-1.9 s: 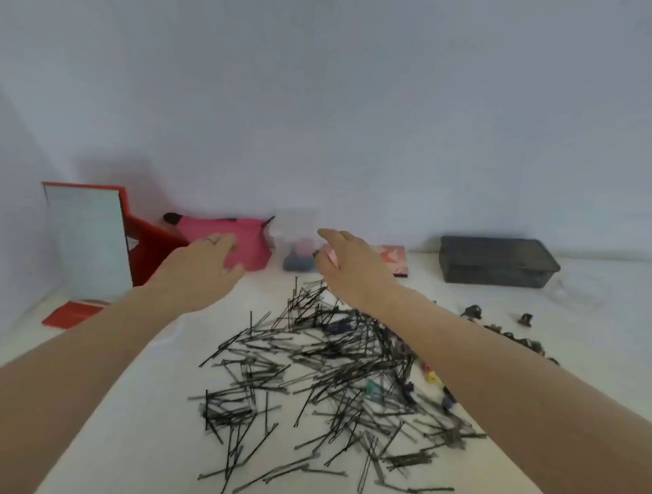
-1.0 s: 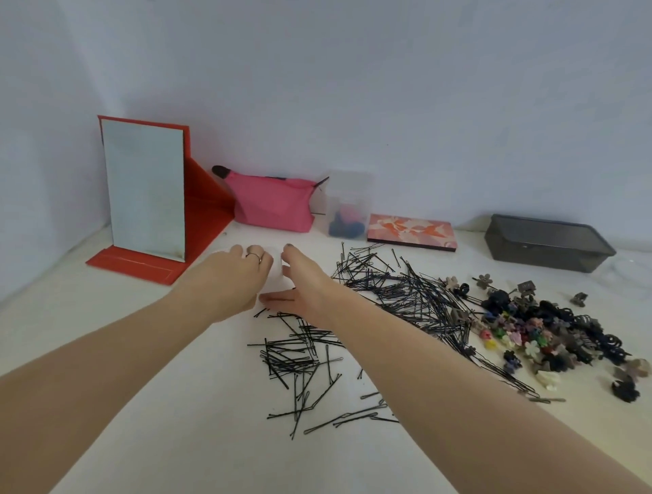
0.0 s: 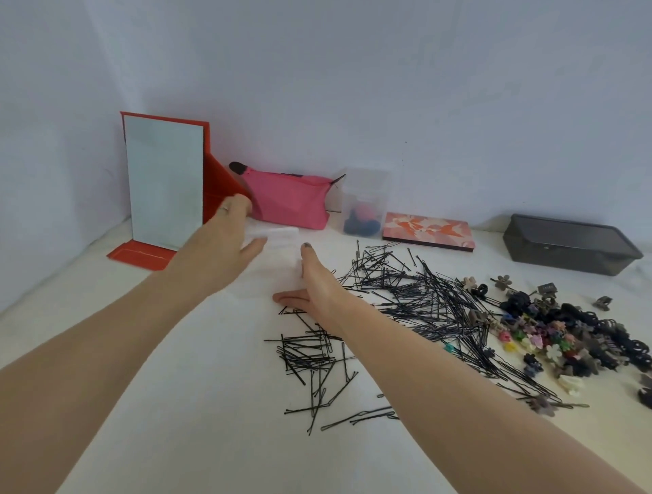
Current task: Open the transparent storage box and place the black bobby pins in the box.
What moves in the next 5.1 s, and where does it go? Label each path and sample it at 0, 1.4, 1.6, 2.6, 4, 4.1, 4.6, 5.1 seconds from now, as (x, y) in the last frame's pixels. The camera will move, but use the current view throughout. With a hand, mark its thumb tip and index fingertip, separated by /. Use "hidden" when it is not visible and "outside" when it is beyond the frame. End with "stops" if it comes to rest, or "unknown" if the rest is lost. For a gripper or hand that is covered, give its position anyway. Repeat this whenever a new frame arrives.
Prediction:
transparent storage box with hinged lid: (267, 265) (270, 260) (273, 260) (281, 260) (266, 253) (273, 254) (284, 253) (284, 254)
bunch of black bobby pins: hidden (359, 298) (357, 302) (346, 303) (281, 277) stops
left hand: (262, 236)/(250, 214) (273, 269)/(246, 247) (275, 270)/(246, 248) (275, 270)/(251, 250) (258, 256)/(241, 243) (258, 261)/(246, 243) (268, 263)/(257, 245) (274, 263)/(254, 244)
right hand: (303, 243)/(291, 261) (352, 320)/(345, 276) (348, 324)/(342, 276) (362, 298)/(354, 297) (324, 287)/(325, 274) (324, 304)/(326, 292) (326, 313)/(324, 298) (332, 319)/(323, 308)

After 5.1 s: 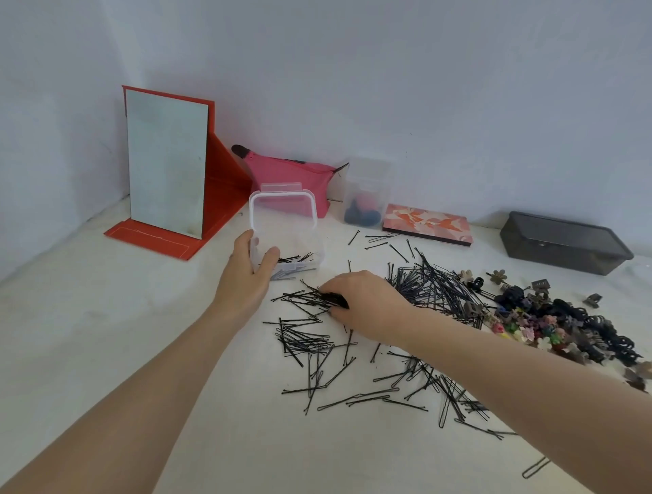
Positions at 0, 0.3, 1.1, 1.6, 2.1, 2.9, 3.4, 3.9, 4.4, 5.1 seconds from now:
transparent storage box with hinged lid: (286, 238) (286, 238) (298, 241) (301, 249) (301, 240) stops
bunch of black bobby pins: (331, 299) (324, 302) (339, 301) (288, 243) (298, 262) (304, 264) stops
bunch of black bobby pins: hidden hidden hidden hidden hidden hidden hidden (376, 321) (384, 326) (378, 334)
left hand: (275, 247)/(255, 228) (276, 249)/(252, 228) (286, 257)/(268, 232) (286, 257)/(267, 232) (287, 257)/(270, 232) (280, 256)/(267, 231) (276, 276)/(254, 257) (374, 388)/(358, 305) (371, 341)/(373, 302) (365, 359)/(369, 314)
right hand: (331, 305)/(321, 294) (345, 300)/(327, 296) (350, 298)/(334, 300) (301, 241)/(289, 244) (304, 253)/(292, 258) (303, 243)/(297, 243) (373, 275)/(371, 249) (393, 316)/(385, 274) (403, 368)/(380, 295) (400, 337)/(386, 326)

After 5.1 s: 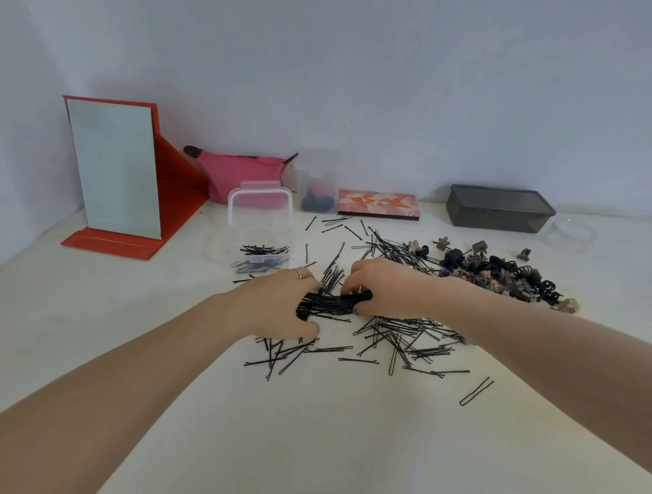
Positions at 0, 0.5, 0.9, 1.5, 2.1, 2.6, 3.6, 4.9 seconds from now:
bunch of black bobby pins: (332, 304) (334, 301) (336, 300) (350, 273) (280, 207) (257, 250) stops
bunch of black bobby pins: hidden hidden hidden (320, 303) (288, 292) (229, 252) hidden hidden
left hand: (320, 325)/(324, 288) (310, 308)/(312, 296) (322, 311)/(310, 296) (312, 305)/(305, 303) (281, 295)/(272, 296) (234, 261)/(227, 258) (244, 238)/(248, 235) (230, 235)/(251, 231)
right hand: (352, 303)/(340, 296) (354, 302)/(346, 299) (357, 297)/(357, 299) (366, 272)/(357, 274) (294, 213)/(286, 213) (264, 241)/(254, 240) (278, 246)/(282, 239) (285, 195)/(270, 197)

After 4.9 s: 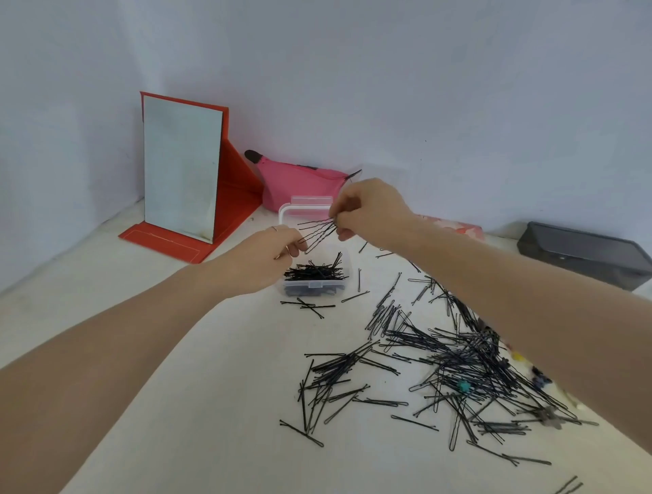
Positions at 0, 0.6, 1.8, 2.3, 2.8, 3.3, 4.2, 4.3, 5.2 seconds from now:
bunch of black bobby pins: hidden hidden (437, 355) (437, 355) (437, 355) (460, 363) (438, 360) (437, 358) (429, 357)
small teal hair clip: (465, 386) (465, 386) (465, 386) (466, 387) (525, 334) hidden hidden hidden hidden
left hand: (284, 253)/(305, 250) (310, 262)/(312, 275) (425, 400)/(391, 310) (450, 409)/(418, 316) (465, 408)/(439, 314) (432, 362)/(430, 346) (411, 367)/(404, 324) (409, 367)/(405, 338) (398, 349)/(391, 338)
right hand: (349, 219)/(334, 220) (347, 261)/(322, 266) (458, 355)/(445, 320) (469, 390)/(464, 389) (546, 339)/(531, 332) (484, 366)/(462, 340) (455, 380)/(441, 318) (453, 370)/(439, 339) (460, 357)/(435, 357)

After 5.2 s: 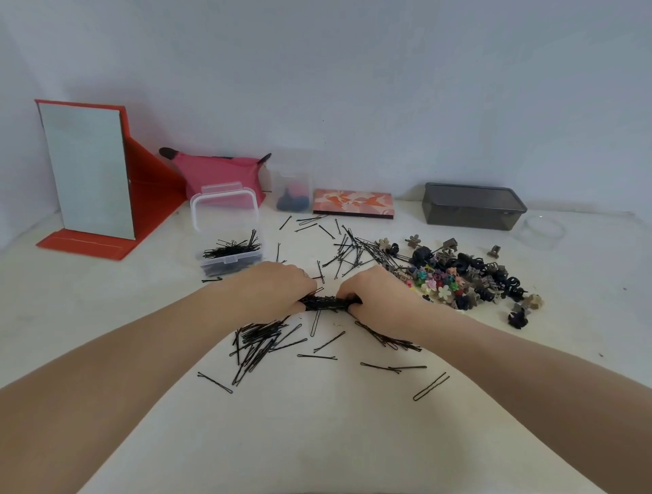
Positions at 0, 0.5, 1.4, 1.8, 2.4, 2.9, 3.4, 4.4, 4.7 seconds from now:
bunch of black bobby pins: (329, 303) (328, 265) (208, 211) (227, 243) stops
bunch of black bobby pins: (310, 303) (255, 242) (228, 249) hidden hidden hidden hidden hidden hidden
left hand: (307, 302)/(303, 295) (248, 248)/(233, 249) (207, 232)/(211, 236) (209, 240)/(205, 239) (208, 231)/(194, 236) (281, 303)/(266, 276) (284, 277)/(276, 249) (258, 280)/(252, 255) (266, 300)/(253, 264)
right hand: (356, 298)/(339, 303) (347, 266)/(333, 266) (231, 214)/(217, 217) (241, 225)/(224, 225) (239, 239)/(242, 245) (314, 264)/(316, 263) (313, 257)/(318, 250) (290, 232)/(284, 219) (289, 237)/(288, 229)

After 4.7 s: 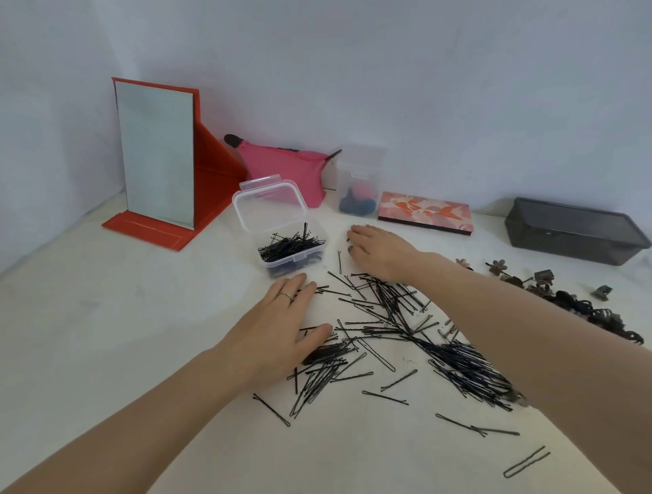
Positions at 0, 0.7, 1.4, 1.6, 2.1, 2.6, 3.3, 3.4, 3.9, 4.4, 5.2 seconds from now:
transparent storage box with hinged lid: (280, 227) (280, 227) (280, 227) (280, 227) (280, 227) (280, 227) (280, 227) (280, 227) (280, 227) (284, 226) (302, 230)
bunch of black bobby pins: (387, 293) (388, 325) (366, 330) (367, 330) (367, 331) (372, 269) (300, 236) stops
bunch of black bobby pins: (328, 352) (325, 346) (332, 334) (335, 332) (339, 329) (314, 309) (266, 245) (277, 226) (289, 246) hidden hidden
left hand: (330, 321)/(315, 275) (340, 362)/(331, 309) (327, 342)/(321, 331) (323, 330)/(316, 327) (322, 323)/(321, 321) (309, 312)/(308, 314) (274, 243)/(275, 241) (280, 228)/(281, 226) (293, 230)/(297, 219) (306, 263)/(272, 219) (307, 268)/(298, 222)
right hand: (352, 246)/(350, 235) (384, 338)/(378, 288) (393, 324)/(380, 318) (395, 324)/(385, 320) (399, 325)/(386, 321) (380, 272)/(371, 267) (306, 222)/(288, 216) (326, 207)/(310, 202) (326, 206)/(325, 210) (313, 204)/(304, 215) (352, 225)/(346, 207)

